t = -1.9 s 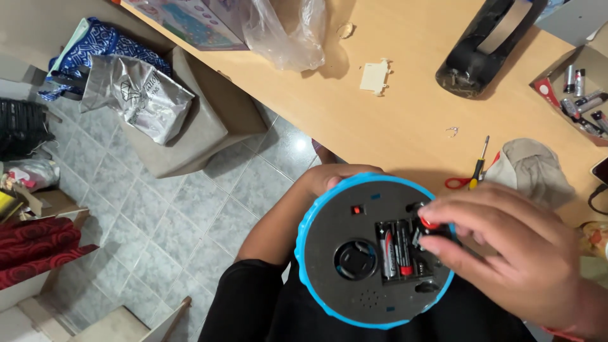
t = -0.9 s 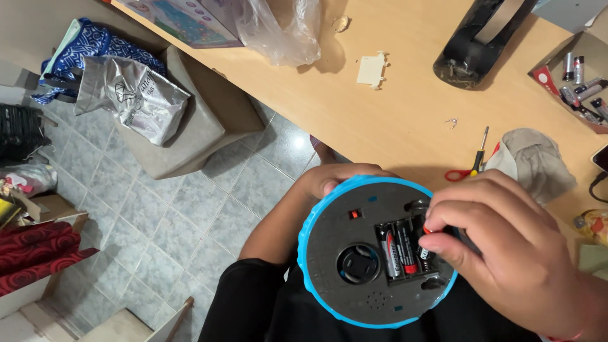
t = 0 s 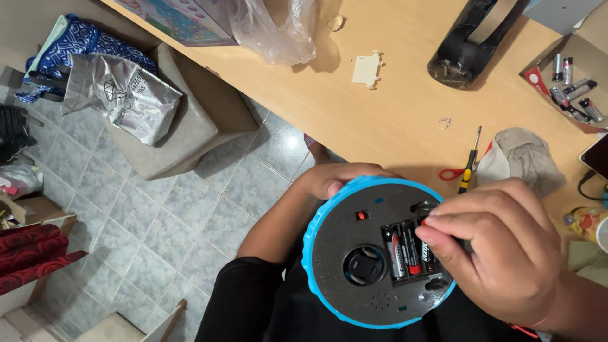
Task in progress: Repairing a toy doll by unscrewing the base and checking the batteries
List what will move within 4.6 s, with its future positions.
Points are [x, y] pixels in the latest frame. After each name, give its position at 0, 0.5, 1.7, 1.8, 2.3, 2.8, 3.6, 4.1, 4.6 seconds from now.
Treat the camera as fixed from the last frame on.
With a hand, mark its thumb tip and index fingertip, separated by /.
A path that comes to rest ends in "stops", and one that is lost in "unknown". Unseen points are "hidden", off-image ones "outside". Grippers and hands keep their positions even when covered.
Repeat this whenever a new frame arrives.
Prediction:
toy doll in blue dress: [380, 252] [380, 254] [336, 112] [350, 112] [359, 94] [361, 113] [409, 136] [368, 108] [365, 110]
black and red AA battery: [427, 250] [422, 252] hidden hidden hidden hidden [376, 102] [332, 91] [330, 93]
left hand: [335, 188]/[403, 192] [339, 194]/[409, 199] [376, 129]/[373, 111] [386, 137]/[385, 126] [367, 153]/[375, 155] [302, 98]/[313, 92] [321, 80]/[350, 54] [271, 44]/[296, 1] [255, 40]/outside
right hand: [424, 228]/[436, 222] [432, 261]/[428, 232] [403, 153]/[401, 146] [404, 145]/[402, 138] [336, 119]/[382, 74] [331, 131]/[367, 107] [368, 134]/[409, 124] [367, 147]/[395, 133] [356, 151]/[379, 136]

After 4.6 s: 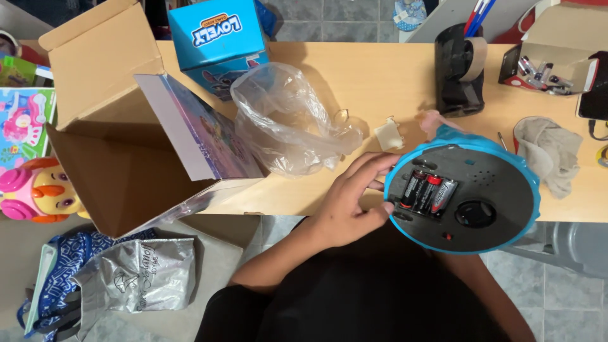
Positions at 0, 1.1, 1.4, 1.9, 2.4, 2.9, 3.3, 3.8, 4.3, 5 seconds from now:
toy doll in blue dress: [461, 190] [446, 180] [437, 180] [428, 191] [356, 199] [371, 249] [347, 297] [411, 243] [445, 233] [465, 239]
black and red AA battery: [411, 189] [395, 171] [388, 170] [380, 185] [309, 219] [349, 318] outside [366, 254] [408, 203] [434, 219]
cream battery cover with wheels: [388, 135] [388, 135] [388, 135] [388, 135] [388, 135] [388, 135] [388, 135] [401, 125] [464, 209] [479, 193]
left hand: [392, 207]/[398, 154] [412, 224]/[393, 142] [410, 221]/[390, 140] [409, 231]/[385, 139] [351, 276]/[286, 172] [316, 277]/[342, 199] [363, 276]/[372, 193] [367, 268]/[369, 191] [384, 267]/[395, 194] [429, 292]/[424, 182]
right hand: [430, 212]/[435, 187] [403, 225]/[397, 203] [396, 228]/[388, 207] [385, 232]/[373, 214] [360, 222]/[344, 206] [372, 235]/[347, 225] [384, 146]/[381, 144] [413, 126]/[412, 105] [491, 194]/[478, 169] [508, 188]/[508, 164]

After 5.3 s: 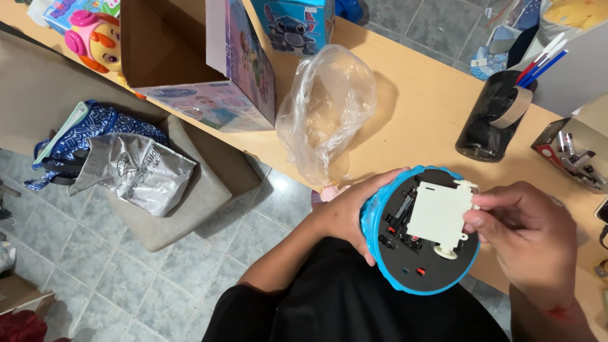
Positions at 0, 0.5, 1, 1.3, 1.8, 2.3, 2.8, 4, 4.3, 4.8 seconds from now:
toy doll in blue dress: [413, 229] [418, 231] [418, 246] [421, 250] [420, 249] [409, 251] [403, 243] [431, 257] [448, 266] [460, 247]
cream battery cover with wheels: [441, 215] [478, 262] [411, 242] [416, 244] [412, 240] [397, 233] [396, 232] [446, 261] [471, 270] [477, 260]
left hand: [371, 264]/[406, 169] [368, 266]/[411, 174] [360, 264]/[402, 192] [362, 268]/[406, 196] [363, 266]/[409, 193] [357, 267]/[402, 187] [361, 272]/[401, 188] [402, 301]/[426, 204] [426, 308]/[438, 209] [453, 289]/[441, 222]
right hand: [472, 213]/[481, 202] [508, 241]/[490, 242] [413, 219]/[393, 234] [418, 217]/[399, 233] [410, 218]/[391, 228] [414, 228]/[383, 222] [417, 245]/[391, 227] [451, 315]/[441, 274] [482, 319]/[468, 279] [509, 284]/[507, 281]

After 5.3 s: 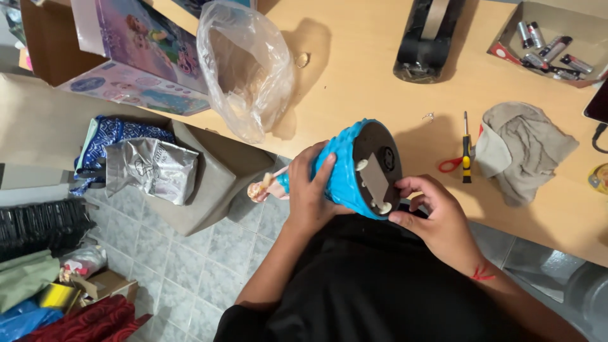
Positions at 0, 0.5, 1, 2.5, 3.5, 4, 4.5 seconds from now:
toy doll in blue dress: [350, 171] [352, 161] [336, 150] [346, 153] stops
cream battery cover with wheels: [374, 181] [379, 172] [383, 137] [387, 161] [375, 165] [384, 169] [380, 165]
left hand: [365, 207]/[334, 153] [367, 201]/[340, 144] [360, 187]/[354, 130] [368, 189]/[352, 133] [364, 194]/[334, 142] [371, 192]/[343, 145] [365, 192]/[343, 144]
right hand: [387, 217]/[399, 185] [388, 209]/[400, 179] [400, 178]/[402, 161] [407, 164]/[403, 166] [401, 176]/[403, 168] [387, 189]/[391, 189] [385, 187]/[389, 188]

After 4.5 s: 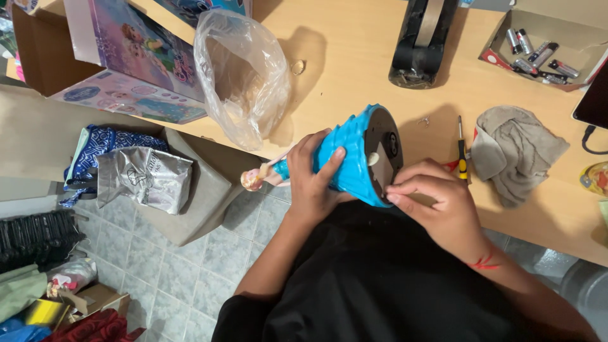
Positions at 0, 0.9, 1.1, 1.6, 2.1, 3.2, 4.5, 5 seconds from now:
toy doll in blue dress: [346, 159] [347, 157] [347, 156] [352, 151] [350, 154] [344, 155] [318, 126] [347, 137]
cream battery cover with wheels: [382, 169] [391, 174] [390, 171] [389, 167] [386, 170] [350, 172] [311, 106] hidden
left hand: [367, 196]/[345, 149] [363, 197]/[352, 156] [365, 196]/[352, 150] [373, 186]/[347, 144] [368, 194]/[346, 146] [349, 184]/[306, 137] [270, 143]/[309, 92] [341, 179]/[383, 117]
right hand: [388, 191]/[391, 192] [403, 166]/[408, 164] [405, 163]/[409, 164] [418, 173]/[411, 162] [412, 176]/[407, 166] [374, 214]/[354, 178] [298, 145]/[324, 116] [440, 175]/[443, 164]

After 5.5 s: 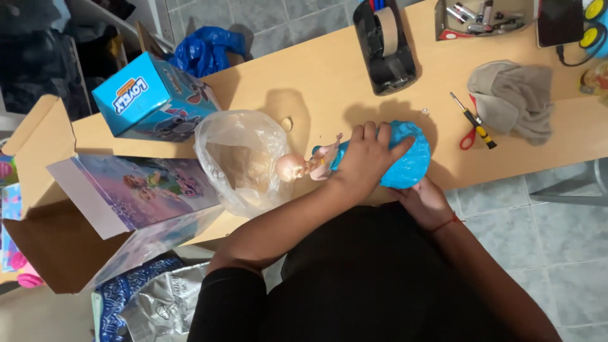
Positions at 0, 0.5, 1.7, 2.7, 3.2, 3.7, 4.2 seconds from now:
toy doll in blue dress: [375, 157] [375, 161] [368, 199] [400, 162] [380, 146] [408, 143] [383, 133]
cream battery cover with wheels: hidden hidden [371, 228] [436, 171] hidden hidden hidden
left hand: [386, 147]/[413, 136] [369, 171]/[407, 137] [309, 175]/[315, 159] [394, 179]/[382, 149] [387, 128]/[394, 120] [445, 165]/[439, 152] [372, 212]/[366, 203]
right hand: [413, 169]/[396, 164] [393, 185]/[386, 172] [447, 204]/[437, 195] [458, 149]/[449, 147] [468, 140]/[454, 138] [424, 165]/[419, 109] [378, 154]/[366, 115]

